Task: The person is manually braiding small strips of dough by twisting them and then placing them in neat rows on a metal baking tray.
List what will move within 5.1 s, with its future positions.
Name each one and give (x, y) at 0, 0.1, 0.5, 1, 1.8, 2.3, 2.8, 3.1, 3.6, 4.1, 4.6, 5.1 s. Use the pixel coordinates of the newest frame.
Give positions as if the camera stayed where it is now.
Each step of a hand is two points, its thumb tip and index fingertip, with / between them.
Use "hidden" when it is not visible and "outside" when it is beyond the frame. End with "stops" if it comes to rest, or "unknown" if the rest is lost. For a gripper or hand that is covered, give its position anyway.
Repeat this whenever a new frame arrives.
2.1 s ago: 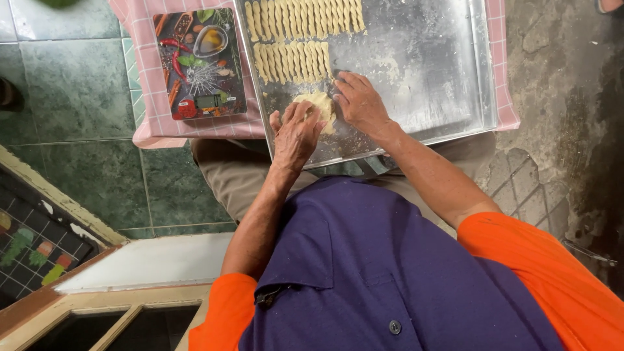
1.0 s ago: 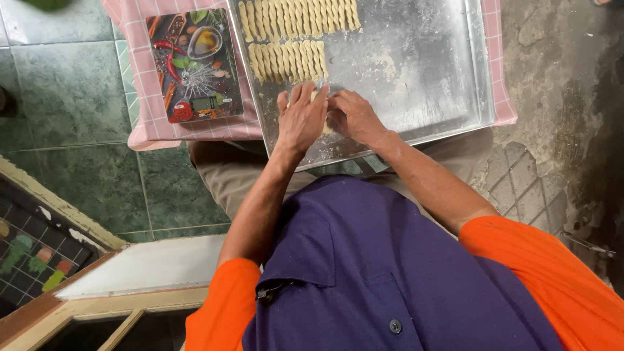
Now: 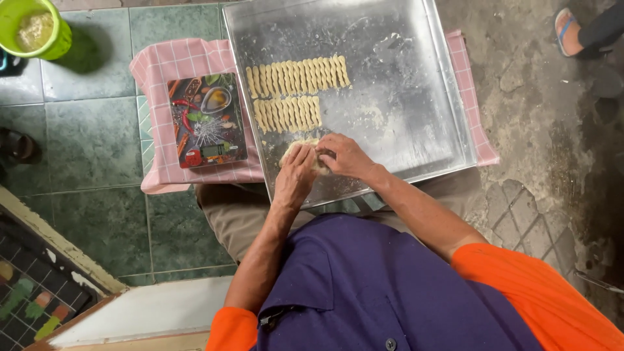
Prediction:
small piece of dough: hidden hidden hidden (331, 168) (323, 162) (267, 139) (214, 118) stops
left hand: (315, 171)/(314, 153) (315, 171)/(315, 153) (316, 170)/(313, 152) (330, 174)/(328, 156) (326, 159)/(328, 157) (237, 126)/(239, 124) (210, 110)/(213, 112) (154, 125)/(165, 109) (168, 123)/(174, 110) (186, 123)/(177, 104) (182, 117)/(179, 101) (183, 118)/(183, 103)
right hand: (320, 157)/(317, 147) (321, 156)/(318, 150) (328, 167)/(323, 161) (336, 168)/(334, 162) (328, 164)/(326, 156) (342, 154)/(343, 152) (342, 153)/(342, 150) stops

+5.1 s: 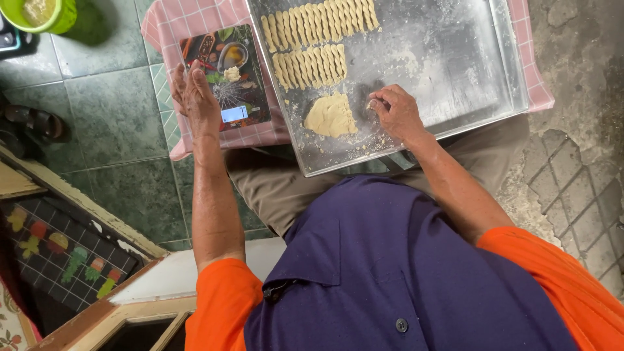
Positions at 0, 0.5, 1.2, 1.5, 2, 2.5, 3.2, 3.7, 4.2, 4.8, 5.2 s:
small piece of dough: (232, 74) (231, 74) (321, 117) (344, 122) (346, 125) (350, 118) (355, 114) (356, 117) (356, 110) (362, 116) (360, 107)
tiny scrap of dough: (371, 104) (372, 106) (348, 117) hidden hidden hidden hidden hidden hidden hidden hidden
left hand: (200, 77)/(198, 62) (233, 76)/(222, 67) (318, 116)/(320, 114) (343, 126)/(344, 116) (342, 118)/(342, 110) (352, 121)/(355, 122) (351, 114)/(357, 110) (347, 114)/(354, 118) (357, 113)/(357, 117) (351, 111)/(361, 120) (356, 106)/(354, 105)
right hand: (372, 103)/(371, 99) (368, 107)/(369, 100) (343, 118)/(342, 105) (347, 117)/(350, 114) (348, 122)/(349, 119) (356, 113)/(358, 108) (363, 108)/(361, 107) (352, 121)/(360, 99) (363, 109)/(353, 105) (364, 113)/(359, 110) (364, 108)/(357, 105)

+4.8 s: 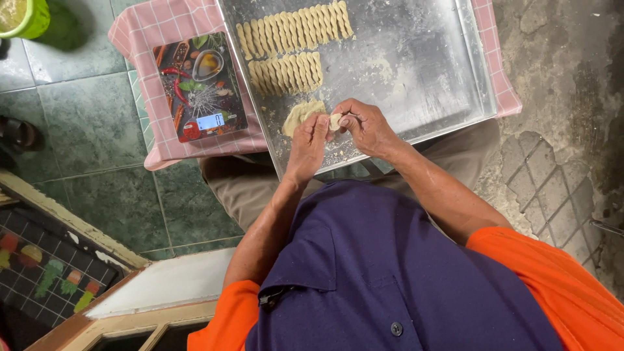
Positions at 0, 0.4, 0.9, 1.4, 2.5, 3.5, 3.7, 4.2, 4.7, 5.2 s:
left hand: (324, 117)/(336, 125) (328, 111)/(328, 110) (324, 112)/(328, 117) (322, 106)/(332, 121) (328, 114)/(330, 105) (333, 123)/(336, 118) (329, 119)/(329, 112) (328, 116)/(333, 125) (321, 112)/(327, 114) (327, 109)/(334, 114)

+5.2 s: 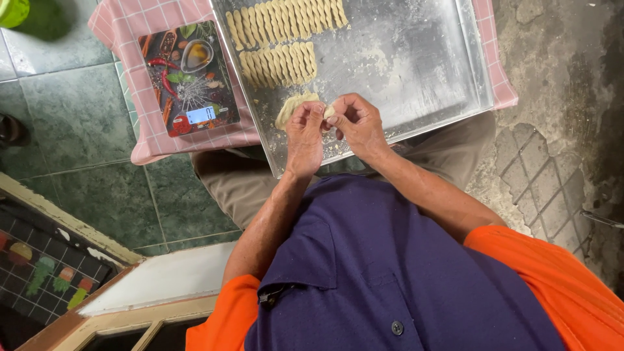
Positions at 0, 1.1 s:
right hand: (328, 113)/(331, 112) (334, 108)/(337, 101)

